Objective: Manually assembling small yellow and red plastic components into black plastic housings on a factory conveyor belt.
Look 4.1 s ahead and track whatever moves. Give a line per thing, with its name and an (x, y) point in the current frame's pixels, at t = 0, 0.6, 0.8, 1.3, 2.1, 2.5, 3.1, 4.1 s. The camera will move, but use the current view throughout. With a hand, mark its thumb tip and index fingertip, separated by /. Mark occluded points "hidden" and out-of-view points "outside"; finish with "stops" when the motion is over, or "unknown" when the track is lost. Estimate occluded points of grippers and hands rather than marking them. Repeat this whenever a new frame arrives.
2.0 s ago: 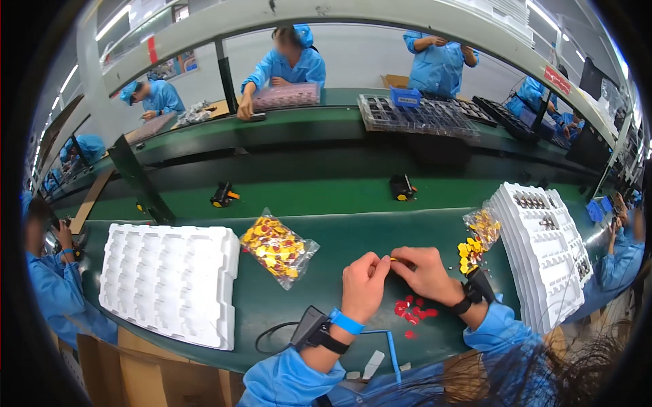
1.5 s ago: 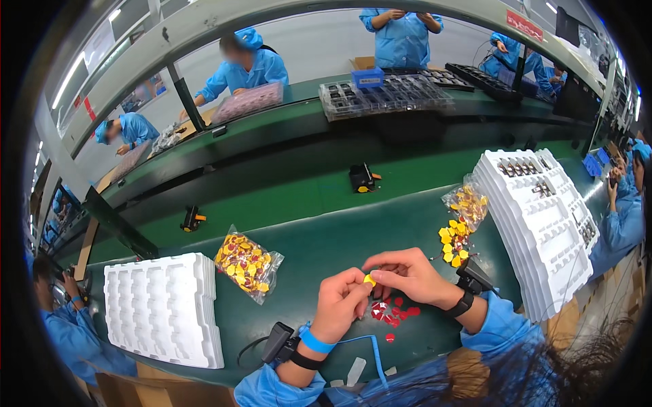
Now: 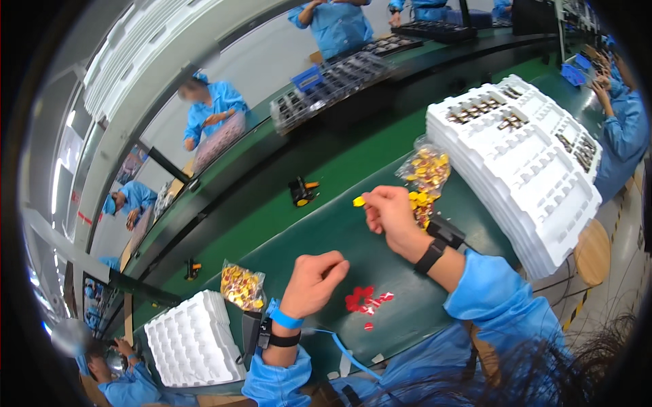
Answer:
yellow hexagonal cap: (359, 201) (336, 239) (338, 241) (336, 243) (352, 236) (344, 248) (351, 264) (348, 264)
left hand: (350, 270)/(343, 277) (317, 254)/(315, 266) (319, 255)/(316, 265) (339, 295)/(334, 308) (274, 297)/(272, 290) (324, 263)/(318, 261) (355, 271)/(346, 261) (348, 275)/(341, 263)
right hand: (362, 195)/(365, 209) (339, 232)/(347, 244) (340, 235)/(344, 245) (344, 238)/(346, 246) (354, 234)/(359, 242) (350, 240)/(356, 248) (351, 254)/(358, 261) (353, 256)/(357, 264)

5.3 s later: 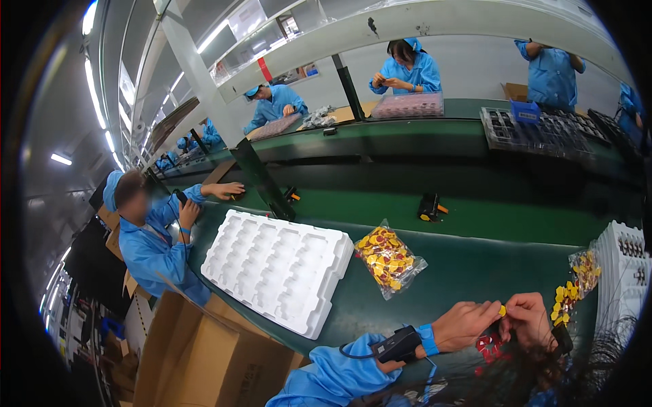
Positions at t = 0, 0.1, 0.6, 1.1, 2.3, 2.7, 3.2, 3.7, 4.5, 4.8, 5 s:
yellow hexagonal cap: (502, 310) (503, 310) (503, 310) (499, 313) (505, 299) (503, 301) (502, 303) (500, 306) (497, 304) (498, 295) (496, 294)
left hand: (493, 319)/(496, 307) (492, 321)/(494, 309) (497, 319)/(494, 311) (490, 322)/(490, 317) (508, 395)/(501, 395) (500, 394)/(492, 395) (496, 393)/(488, 394) (489, 389)/(482, 389) (518, 352)/(517, 346) (514, 347)/(511, 339) (513, 348)/(510, 339)

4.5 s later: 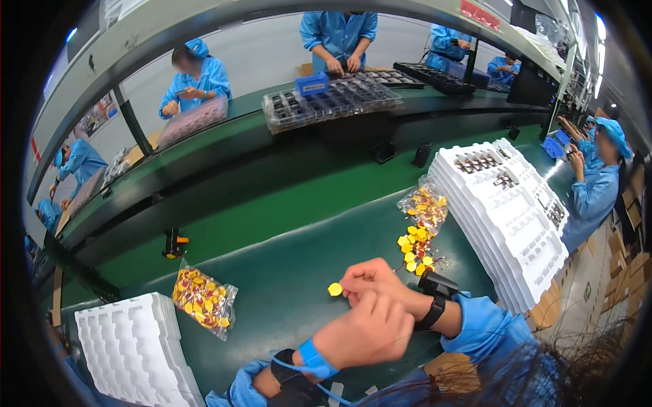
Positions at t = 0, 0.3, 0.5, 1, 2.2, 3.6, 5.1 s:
yellow hexagonal cap: (335, 289) (331, 279) (329, 279) (370, 219) (369, 215) (335, 321) (340, 327)
black plastic housing: (384, 153) (384, 153) (384, 153) (384, 153) (298, 240) (324, 312) (338, 316)
left hand: (391, 324)/(385, 321) (388, 316)/(377, 312) (387, 317)/(376, 311) (345, 204)/(334, 216) (278, 256)/(281, 233) (345, 333)/(337, 318) (329, 325)/(334, 321)
right hand: (341, 282)/(346, 293) (339, 274)/(342, 287) (335, 275)/(339, 287) (378, 220)/(374, 232) (377, 218)/(372, 228) (344, 316)/(348, 314) (340, 330)/(324, 294)

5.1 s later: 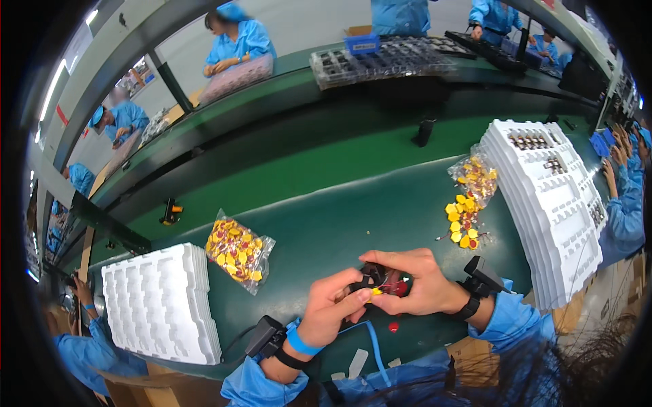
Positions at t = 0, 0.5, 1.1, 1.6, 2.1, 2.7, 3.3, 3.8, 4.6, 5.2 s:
yellow hexagonal cap: (376, 293) hidden hidden hidden hidden hidden hidden (411, 149) (377, 161) (377, 161)
black plastic housing: (377, 281) (347, 281) (348, 284) (333, 283) (327, 285) (333, 286) (374, 206) (409, 140) (376, 148) (376, 148)
small circuit board with metal strip: hidden hidden (557, 140) (498, 257) (360, 262) (364, 268) hidden hidden hidden hidden
left hand: (365, 289)/(370, 287) (343, 275)/(350, 275) (342, 269)/(339, 259) (352, 268)/(345, 267) (347, 268)/(336, 272) (351, 274)/(343, 277) (351, 274)/(341, 268) (351, 268)/(345, 275) (360, 281)/(353, 284) (369, 290)/(362, 293)
right hand: (375, 297)/(365, 256) (407, 317)/(403, 281) (546, 162)/(552, 165) (493, 267)/(499, 267) (361, 276)/(375, 276) (363, 282)/(379, 281) (394, 201)/(406, 210) (429, 136)/(432, 136) (415, 212)/(421, 210) (414, 215)/(417, 208)

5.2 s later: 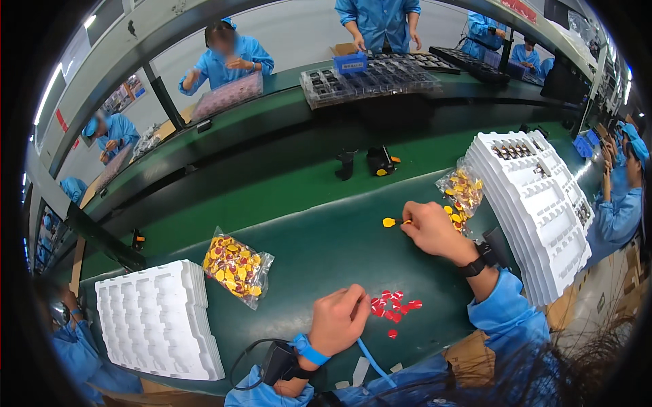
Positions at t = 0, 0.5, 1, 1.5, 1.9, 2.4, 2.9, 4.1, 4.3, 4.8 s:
black plastic housing: (345, 165) (345, 165) (345, 165) (345, 165) (345, 165) (345, 165) (345, 165) (354, 277) stops
yellow hexagonal cap: (388, 222) (388, 222) (366, 283) (368, 278) (363, 279) (371, 251) (376, 225) (371, 288) stops
left hand: (368, 297)/(362, 301) (370, 300)/(366, 303) (359, 285)/(359, 289) (358, 287)/(367, 289) (360, 288)/(365, 287) (355, 293)/(356, 292) (387, 288)/(366, 289) (372, 293)/(362, 279) (377, 298)/(368, 284) (378, 298)/(369, 287)
right hand: (407, 226)/(410, 219) (405, 220)/(408, 212) (378, 274)/(382, 271) (375, 277)/(374, 289) (372, 278)/(375, 290) (387, 248)/(390, 262) (398, 224)/(401, 237) (380, 288)/(382, 288) stops

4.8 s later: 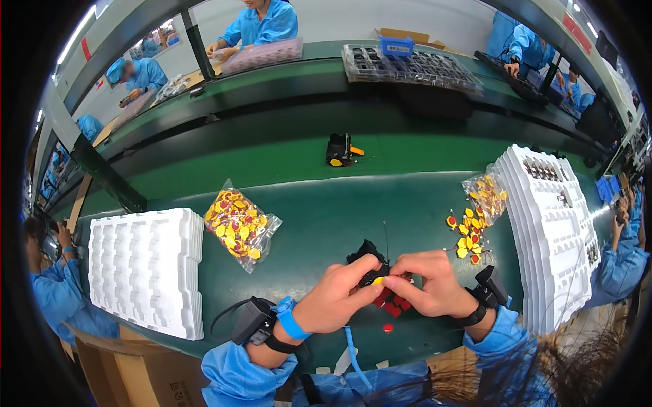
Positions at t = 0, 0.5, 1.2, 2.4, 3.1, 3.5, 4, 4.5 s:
black plastic housing: (369, 264) (393, 271) (395, 255) (375, 271) (376, 274) (377, 270) (355, 260) (370, 267)
yellow hexagonal cap: (379, 281) (379, 295) (389, 252) hidden hidden hidden hidden hidden
small circuit board with metal strip: hidden hidden hidden (566, 176) (560, 179) (445, 276) (394, 259) (385, 263)
left hand: (384, 288)/(376, 275) (377, 286)/(376, 281) (364, 251)/(373, 258) (372, 267)/(368, 253) (378, 266)/(373, 261) (379, 263)/(379, 256) (362, 250)/(347, 255) (371, 260)/(356, 260)
right hand: (389, 282)/(391, 278) (388, 287)/(386, 244) (391, 265)/(382, 238) (562, 198)/(564, 193) (558, 194)/(561, 194) (446, 289)/(454, 268) (394, 250)/(401, 253) (383, 260)/(389, 261)

